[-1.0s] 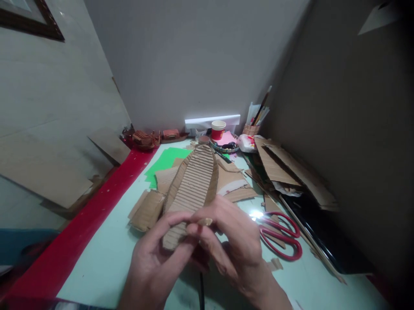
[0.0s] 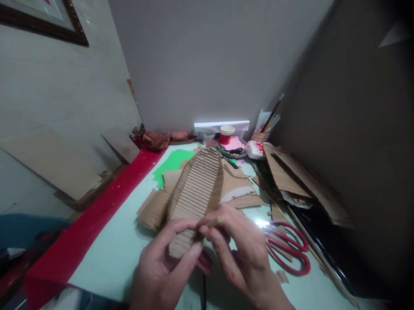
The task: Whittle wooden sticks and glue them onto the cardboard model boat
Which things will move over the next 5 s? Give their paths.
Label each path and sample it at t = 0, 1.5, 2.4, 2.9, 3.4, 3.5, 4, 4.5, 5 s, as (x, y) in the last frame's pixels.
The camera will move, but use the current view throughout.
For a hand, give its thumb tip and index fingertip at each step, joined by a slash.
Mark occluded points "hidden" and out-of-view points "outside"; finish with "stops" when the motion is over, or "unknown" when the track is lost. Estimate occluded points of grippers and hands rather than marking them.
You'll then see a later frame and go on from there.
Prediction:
cardboard boat hull: (197, 196) (188, 192) (188, 190) (179, 192) (155, 186) (153, 187) (162, 196) (163, 198) (142, 191)
small wooden stick: (212, 222) (211, 219) (211, 215) (191, 211) (171, 206) (169, 209) (187, 231) (192, 240) (166, 215)
left hand: (207, 236)/(202, 228) (186, 229)/(193, 215) (191, 233)/(194, 218) (183, 228)/(184, 212) (151, 228)/(164, 215) (148, 231)/(160, 218) (163, 250)/(171, 228) (168, 255)/(174, 229) (150, 236)/(122, 195)
right hand: (210, 226)/(203, 238) (209, 222)/(203, 234) (207, 218)/(210, 235) (214, 222)/(213, 211) (217, 212)/(214, 208) (211, 211)/(208, 209) (192, 232)/(184, 225) (197, 241)/(184, 247) (169, 221)/(162, 222)

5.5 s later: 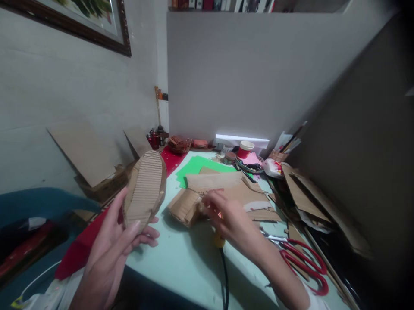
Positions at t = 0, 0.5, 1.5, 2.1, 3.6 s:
cardboard boat hull: (145, 189) (139, 199) (164, 203) (171, 204) (173, 203)
box-shaped cardboard boat cabin: (186, 207) (182, 207) (230, 184) (231, 189) (223, 196)
left hand: (145, 217)/(128, 190) (132, 226)/(122, 199) (155, 219)/(149, 201) (157, 227)/(157, 208) (172, 217)/(170, 219)
right hand: (207, 207)/(204, 211) (181, 227)/(187, 188) (231, 194)/(247, 166) (230, 200)/(248, 171) (219, 209)/(237, 176)

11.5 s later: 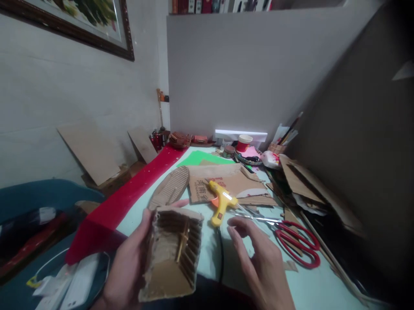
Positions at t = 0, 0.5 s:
box-shaped cardboard boat cabin: (172, 253) (155, 231)
left hand: (164, 211)/(179, 200) (132, 192)/(150, 187)
right hand: (233, 232)/(229, 226) (214, 213)/(211, 209)

